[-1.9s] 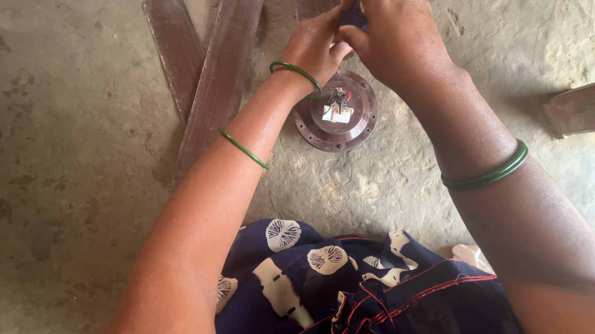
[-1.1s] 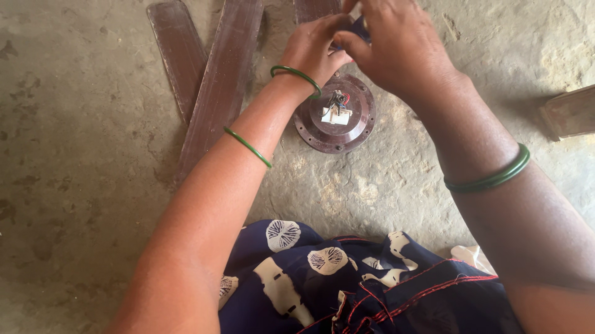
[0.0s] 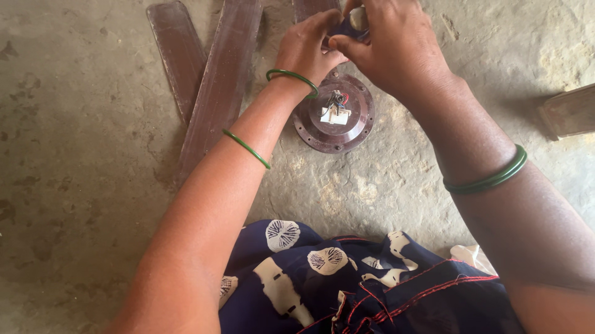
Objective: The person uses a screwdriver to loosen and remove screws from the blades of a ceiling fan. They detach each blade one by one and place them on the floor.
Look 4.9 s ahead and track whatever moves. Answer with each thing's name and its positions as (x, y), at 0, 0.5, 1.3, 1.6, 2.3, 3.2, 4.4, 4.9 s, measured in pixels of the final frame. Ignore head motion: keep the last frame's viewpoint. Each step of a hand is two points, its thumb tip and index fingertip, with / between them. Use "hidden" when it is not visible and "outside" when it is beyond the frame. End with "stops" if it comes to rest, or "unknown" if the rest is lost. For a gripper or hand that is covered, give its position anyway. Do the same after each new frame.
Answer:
blue-handled screwdriver: (344, 31) (345, 32) (346, 45) (343, 45) (343, 42) (343, 41) (339, 47) (338, 45)
left hand: (345, 50)/(342, 21) (353, 47)/(349, 21) (355, 57)/(356, 30) (355, 53)/(350, 26) (349, 57)/(348, 36) (349, 58)/(350, 36) (346, 63)/(341, 36) (345, 61)/(346, 29)
right hand: (338, 42)/(352, 16) (345, 38)/(351, 17) (344, 34)/(353, 18) (339, 44)/(354, 14) (334, 47)/(347, 24) (333, 50)/(346, 26) (332, 61)/(340, 17) (333, 60)/(336, 15)

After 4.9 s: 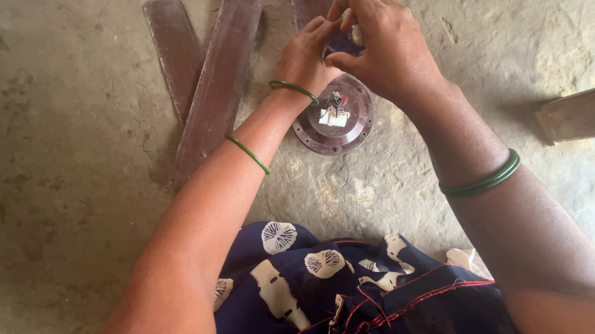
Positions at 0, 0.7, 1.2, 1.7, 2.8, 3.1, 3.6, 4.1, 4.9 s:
blue-handled screwdriver: (339, 45) (340, 48) (337, 48) (342, 49) (340, 34) (340, 29) (333, 48) (366, 97) (383, 105)
left hand: (346, 61)/(348, 30) (344, 64)/(350, 35) (346, 63)/(344, 31) (337, 66)/(335, 37) (342, 58)/(347, 17) (339, 55)/(340, 20) (341, 63)/(342, 27) (358, 97)/(371, 81) (315, 91)/(315, 80)
right hand: (334, 60)/(338, 15) (334, 62)/(340, 31) (336, 61)/(340, 22) (336, 55)/(336, 17) (334, 44)/(341, 5) (330, 41)/outside (332, 49)/(341, 15) (370, 77)/(373, 74) (392, 125)/(390, 109)

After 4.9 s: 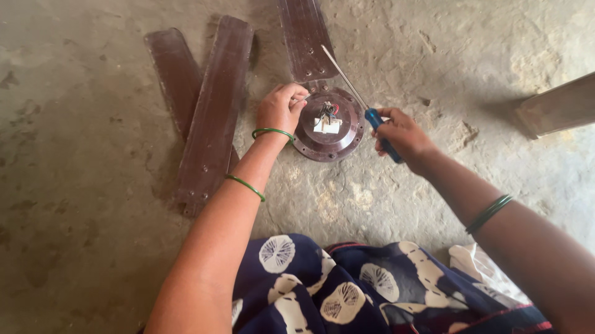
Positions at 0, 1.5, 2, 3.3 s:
small metal screw: hidden (310, 91) (309, 90) (263, 136)
left hand: (304, 103)/(303, 93) (311, 95)/(313, 85) (311, 93)/(309, 87) (273, 134)/(268, 132)
right hand: (379, 129)/(375, 115) (369, 143)/(370, 117) (369, 143)/(371, 118) (377, 146)/(381, 121)

